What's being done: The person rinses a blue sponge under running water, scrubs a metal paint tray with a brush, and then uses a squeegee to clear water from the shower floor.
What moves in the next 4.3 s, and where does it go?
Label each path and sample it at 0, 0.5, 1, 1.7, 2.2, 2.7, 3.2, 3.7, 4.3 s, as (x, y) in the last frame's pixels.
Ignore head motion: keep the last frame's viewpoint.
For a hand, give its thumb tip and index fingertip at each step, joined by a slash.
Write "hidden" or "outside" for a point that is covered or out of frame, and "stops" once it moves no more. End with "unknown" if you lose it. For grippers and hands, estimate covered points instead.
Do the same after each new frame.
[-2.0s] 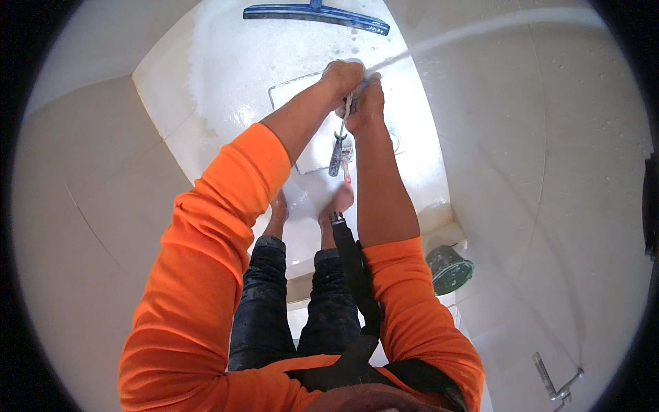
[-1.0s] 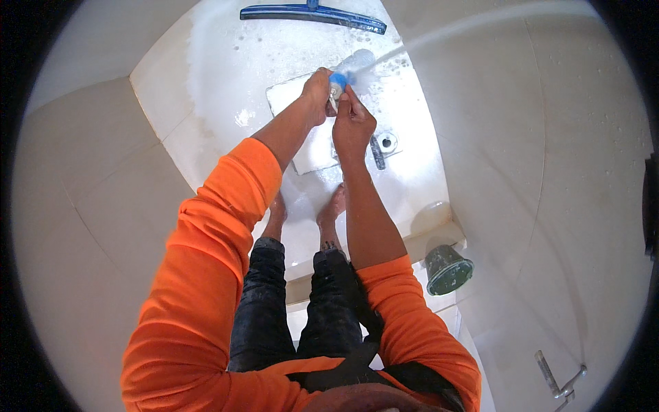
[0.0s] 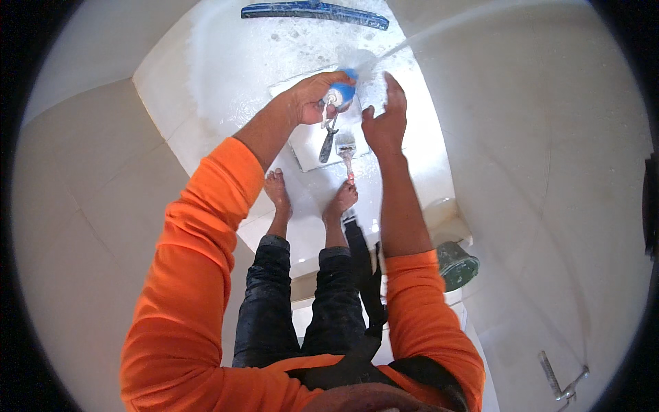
blue paint roller: (344, 84) (343, 78) (343, 72) (349, 79) (352, 73) (358, 65) (341, 68) (345, 119) hidden
left hand: (351, 80)/(352, 86) (347, 102)/(340, 94) (339, 88)/(335, 87) (319, 101)/(329, 80) (356, 88)/(346, 91) (353, 59)/(368, 69) (355, 80)/(360, 89) (345, 66)/(353, 70) (362, 81)/(355, 83)
right hand: (371, 105)/(385, 75) (344, 90)/(340, 73) (350, 72)/(352, 57) (362, 78)/(358, 62) (378, 74)/(382, 66) (379, 63)/(360, 67) (347, 74)/(347, 81) (344, 55)/(340, 56) (374, 81)/(357, 80)

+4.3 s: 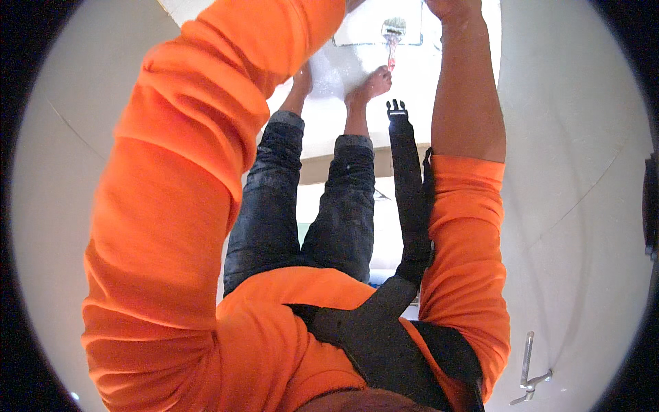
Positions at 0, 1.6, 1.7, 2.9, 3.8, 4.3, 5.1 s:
left hand: outside outside outside outside outside outside (424, 6)/outside

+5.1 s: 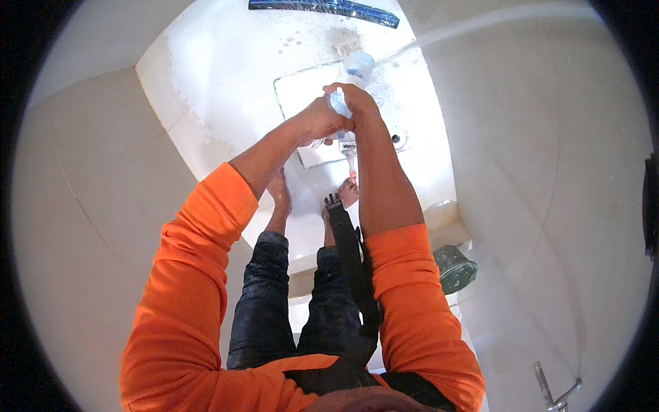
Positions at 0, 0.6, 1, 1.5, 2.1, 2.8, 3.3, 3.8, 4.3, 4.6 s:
blue paint roller: (346, 91) (372, 105) (356, 98) (368, 94) (383, 134) (374, 62) (375, 61) (375, 60) (371, 78) (373, 76)
left hand: (362, 128)/(360, 119) (366, 146)/(357, 120) (357, 132)/(348, 124) (364, 126)/(351, 113) (365, 162)/(362, 151) (376, 57)/(377, 66) (384, 54)/(390, 62) (374, 57)/(381, 66) (369, 65)/(379, 78) (370, 63)/(379, 74)
right hand: (338, 88)/(339, 93) (388, 62)/(378, 69) (365, 56)/(363, 62) (358, 69)/(364, 74) (398, 67)/(384, 64) (384, 48)/(375, 51) (402, 60)/(382, 60) (394, 70)/(380, 70) (389, 78)/(379, 77) (391, 74)/(380, 75)

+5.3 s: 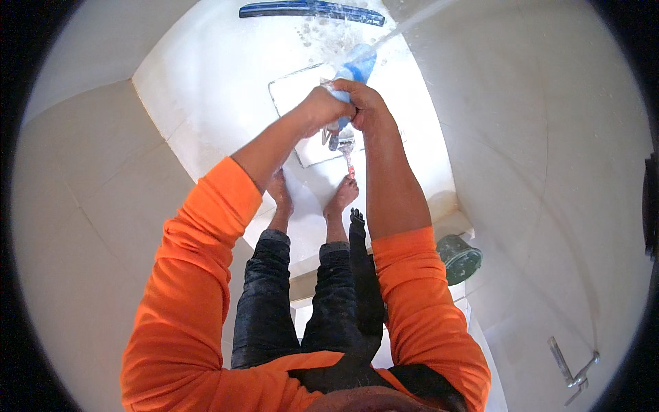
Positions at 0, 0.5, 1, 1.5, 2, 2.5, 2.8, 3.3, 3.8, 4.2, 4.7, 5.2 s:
blue paint roller: (350, 80) (326, 88) (330, 107) (361, 88) (342, 71) (330, 82) (324, 76) (331, 91) (304, 82) (316, 82) (323, 90) (331, 92)
left hand: (353, 107)/(348, 102) (330, 119)/(321, 104) (324, 151)/(326, 134) (355, 96)/(354, 107) (329, 116)/(317, 81) (296, 113)/(300, 74) (300, 109)/(302, 78) (278, 110)/(299, 76) (290, 114)/(290, 86) (301, 116)/(302, 81) (314, 123)/(302, 101) (327, 126)/(309, 108)
right hand: (329, 81)/(329, 86) (311, 75)/(315, 76) (350, 61)/(345, 60) (411, 50)/(386, 39) (357, 30)/(357, 38) (349, 44)/(356, 57) (355, 49)/(360, 58) (360, 55)/(348, 61) (332, 46)/(334, 41) (339, 42)/(354, 41) (353, 46)/(357, 54) (345, 49)/(365, 51)

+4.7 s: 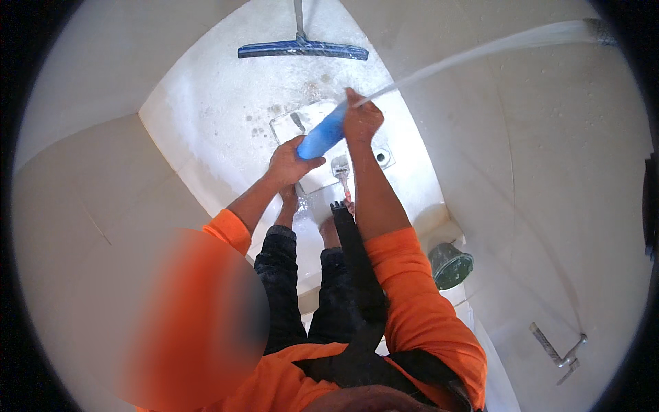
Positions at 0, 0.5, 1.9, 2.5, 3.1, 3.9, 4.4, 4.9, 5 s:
blue paint roller: (325, 132) (333, 135) (357, 98) (348, 100) (346, 112) (355, 109) (352, 124) (363, 140) (362, 138)
left hand: (320, 161)/(309, 142) (331, 164)/(315, 148) (345, 85)/(345, 92) (334, 125)/(314, 113) (311, 143)/(298, 145) (311, 135)/(297, 134) (308, 150)/(294, 148) (315, 161)/(300, 159) (316, 159)/(300, 157)
right hand: (348, 93)/(352, 98) (342, 97)/(359, 97) (381, 94)/(361, 99) (376, 105)/(356, 108) (387, 122)/(367, 126) (389, 123)/(376, 126) (386, 131)/(372, 137) (395, 133)/(376, 138) (387, 133)/(375, 137)

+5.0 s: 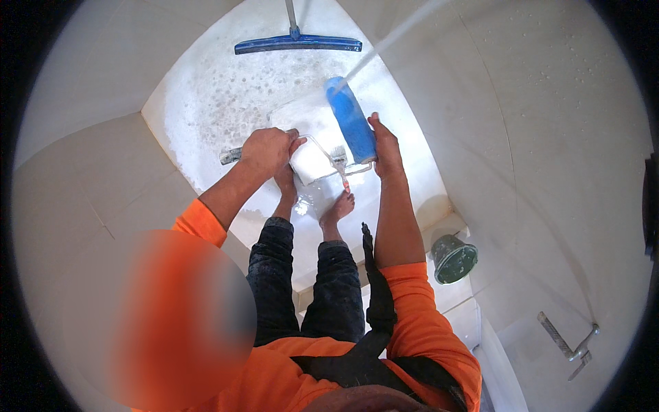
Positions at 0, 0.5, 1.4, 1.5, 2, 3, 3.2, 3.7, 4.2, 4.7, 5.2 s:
blue paint roller: (351, 121) (341, 109) (343, 109) (342, 114) (341, 116) (333, 84) (339, 79) (343, 87) (342, 86) (342, 104) (328, 98)
left hand: (303, 141)/(289, 141) (301, 129)/(287, 126) (296, 130)/(284, 129) (296, 132)/(285, 132) (297, 134)/(283, 134) (295, 103)/(283, 112) (324, 83)/(314, 91) (351, 76)/(358, 86) (351, 75)/(353, 80) (350, 64)/(351, 72) (344, 88)/(348, 98)
right hand: (376, 115)/(365, 121) (366, 112)/(362, 117) (344, 128)/(359, 118) (341, 132)/(357, 119) (365, 122)/(354, 126) (365, 87)/(344, 88) (367, 84)/(340, 84) (361, 84)/(342, 98) (346, 92)/(342, 93) (348, 115)/(351, 108) (335, 90)/(333, 102)

